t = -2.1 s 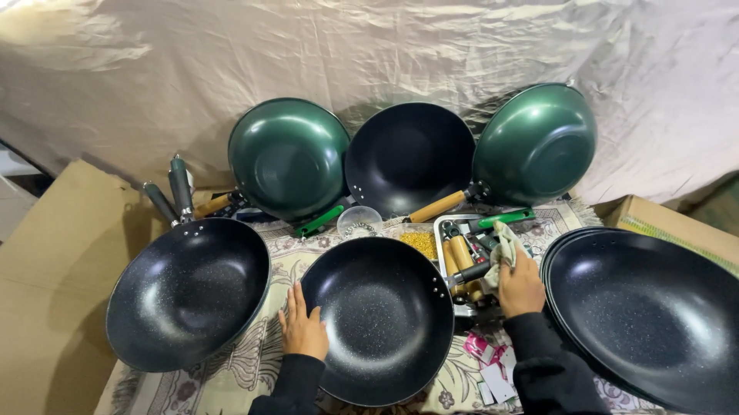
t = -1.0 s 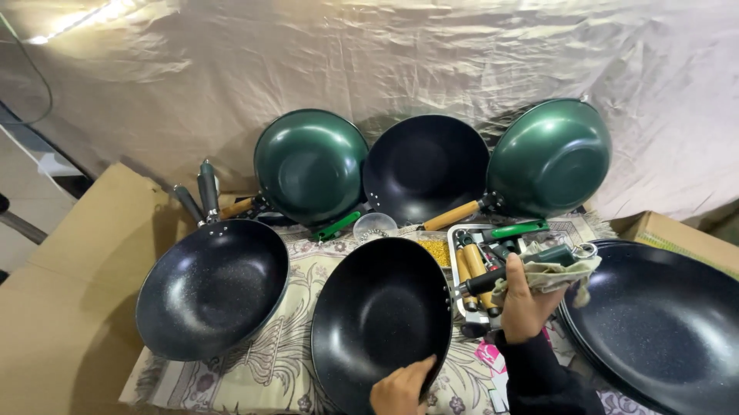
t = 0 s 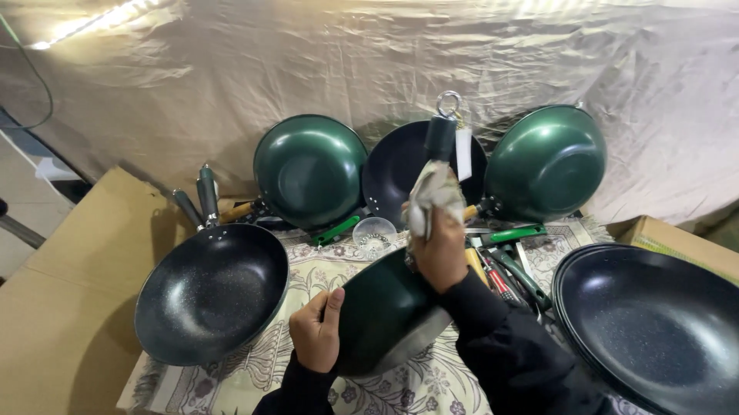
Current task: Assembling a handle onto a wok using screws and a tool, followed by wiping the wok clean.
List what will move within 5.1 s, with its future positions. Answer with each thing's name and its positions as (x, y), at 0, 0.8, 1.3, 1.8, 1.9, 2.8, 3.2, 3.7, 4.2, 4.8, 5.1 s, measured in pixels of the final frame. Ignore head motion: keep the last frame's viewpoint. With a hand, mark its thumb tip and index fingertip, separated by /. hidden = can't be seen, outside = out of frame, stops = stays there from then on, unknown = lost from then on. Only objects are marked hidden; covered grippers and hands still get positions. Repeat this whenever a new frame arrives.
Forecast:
pale wiping cloth: (434, 198) (455, 238) (422, 242) (424, 242) (425, 242) (409, 252) (443, 238) (440, 235) (415, 240) (409, 246) (429, 231)
left hand: (339, 292)/(332, 321) (333, 293)/(330, 316) (338, 294)/(334, 314) (343, 296)/(338, 314) (343, 296)/(338, 315) (344, 299)/(337, 314) (336, 298)/(332, 308) (356, 313)/(344, 345) (364, 313)/(357, 342) (368, 313)/(365, 337) (357, 316)/(349, 345)
right hand: (416, 225)/(424, 209) (453, 254)/(452, 247) (419, 259)/(417, 245) (418, 262)/(416, 252) (417, 263)/(415, 252) (405, 279)/(401, 266) (442, 257)/(438, 245) (443, 252)/(438, 241) (415, 259)/(412, 246) (410, 270)/(403, 258) (432, 250)/(427, 239)

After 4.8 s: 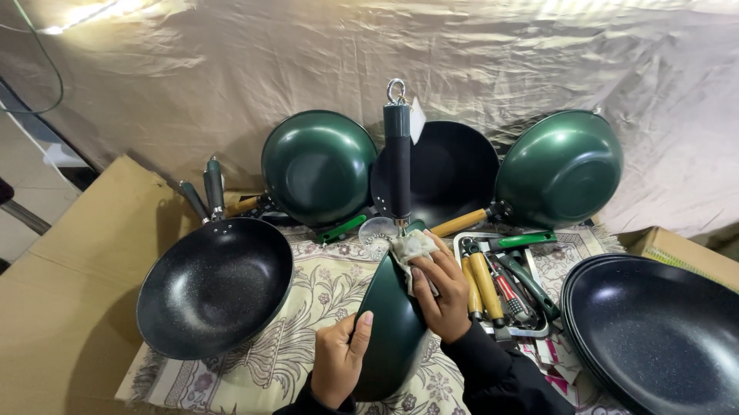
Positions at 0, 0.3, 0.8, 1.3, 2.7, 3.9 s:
pale wiping cloth: (412, 249) (433, 234) (402, 220) (428, 244) (413, 252) (424, 295)
left hand: (368, 317)/(364, 342) (357, 319)/(348, 349) (351, 321)/(342, 353) (349, 321)/(343, 355) (358, 327)/(356, 353) (388, 334)/(386, 357)
right hand: (412, 274)/(406, 262) (435, 253)/(430, 242) (405, 238)/(398, 230) (435, 262)/(430, 248) (412, 273)/(405, 255) (425, 300)/(416, 289)

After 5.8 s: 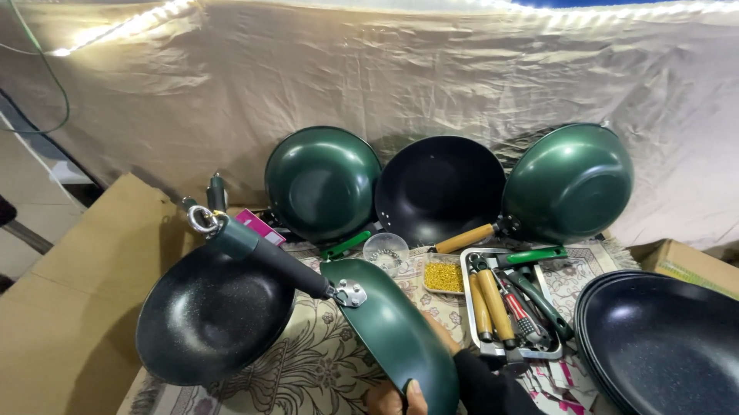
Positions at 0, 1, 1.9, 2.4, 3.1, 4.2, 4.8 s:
green wok with dark grip handle: (393, 334) (409, 331) (413, 315) (400, 307) (370, 307) (205, 305) (206, 303)
pale wiping cloth: hidden (450, 324) hidden hidden hidden (447, 339) (447, 339)
left hand: (415, 387)/(417, 381) (433, 370)/(434, 366) (359, 288)/(334, 243) (339, 314)/(334, 305) (280, 351)/(291, 357) (125, 351)/(114, 364) (136, 349)/(128, 359)
right hand: (420, 314)/(411, 311) (447, 347)/(445, 322) (490, 367)/(474, 305) (469, 352)/(467, 338) (445, 331)/(448, 336) (289, 309)/(291, 274) (281, 292)/(288, 259)

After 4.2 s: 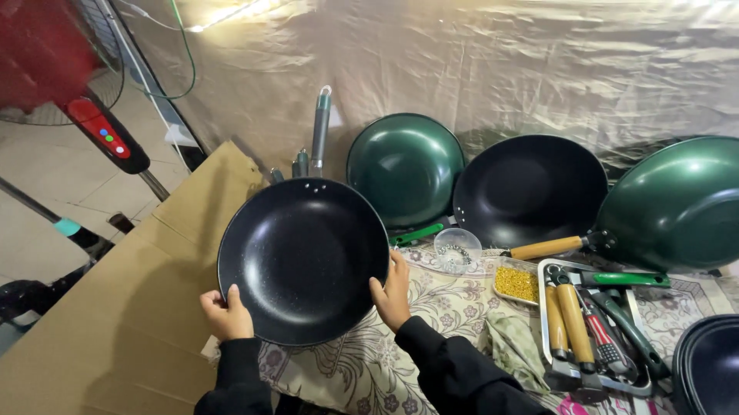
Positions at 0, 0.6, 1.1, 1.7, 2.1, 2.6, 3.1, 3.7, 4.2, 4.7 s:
green wok with dark grip handle: (304, 262) (297, 262) (302, 262) (338, 265) stops
wok without handle: (716, 375) (716, 375) (716, 375) (716, 375) (716, 375) outside outside outside outside (631, 333)
left hand: (232, 288)/(222, 297) (234, 290)/(227, 297) (241, 294)/(228, 296) (357, 301)/(357, 291) (582, 328)/(585, 322) outside outside outside (731, 387)/(697, 382) (511, 314)/(500, 280)
right hand: (373, 281)/(379, 249) (361, 266)/(371, 237) (358, 270)/(374, 243) (435, 369)/(426, 348) (734, 411)/(736, 388) outside outside outside outside outside

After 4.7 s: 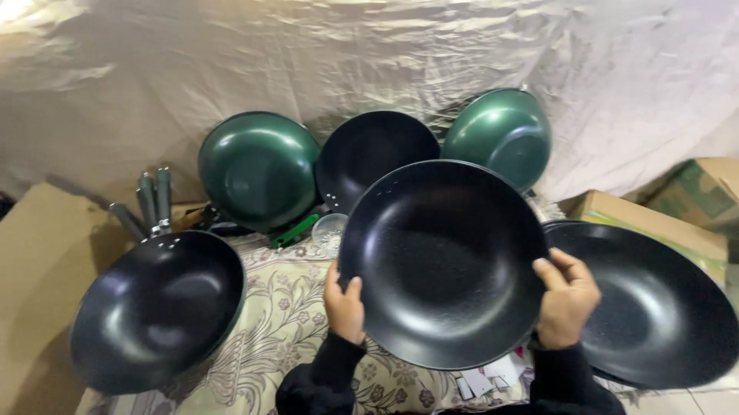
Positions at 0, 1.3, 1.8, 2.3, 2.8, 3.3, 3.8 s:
wok without handle: (445, 265) (339, 324) (331, 325) (327, 326) (324, 330) stops
left hand: (356, 284)/(342, 256) (279, 289)/(282, 268) (297, 257)/(297, 255) (330, 252)/(323, 244) (343, 257)/(337, 248) (383, 268)/(383, 257) (435, 294)/(437, 278)
right hand: (542, 268)/(551, 253) (409, 296)/(406, 283) (407, 304)/(408, 304) (402, 333)/(402, 285) (399, 338)/(398, 295) (440, 298)/(445, 275) (435, 284)/(444, 266)

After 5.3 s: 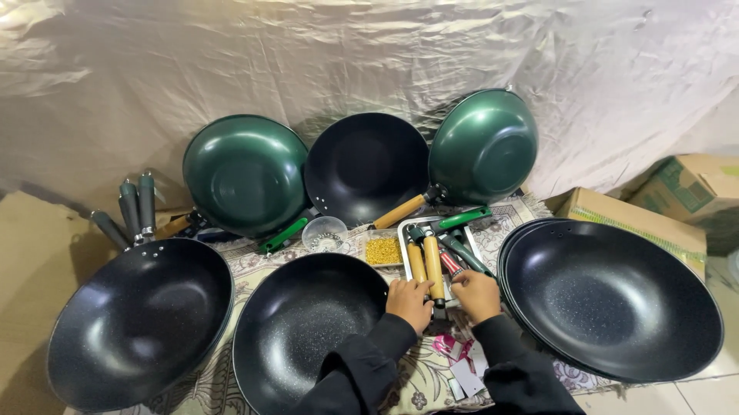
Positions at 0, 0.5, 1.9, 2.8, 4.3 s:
metal handle bracket: hidden (445, 276) (411, 282) (399, 294) (343, 305)
left hand: (433, 303)/(432, 284) (437, 305)/(431, 274) (407, 322)/(387, 308) (397, 364)/(392, 342) (312, 308)/(313, 313)
right hand: (458, 286)/(455, 283) (454, 277)/(447, 267) (415, 289)/(411, 283) (406, 294)/(400, 293) (345, 300)/(347, 291)

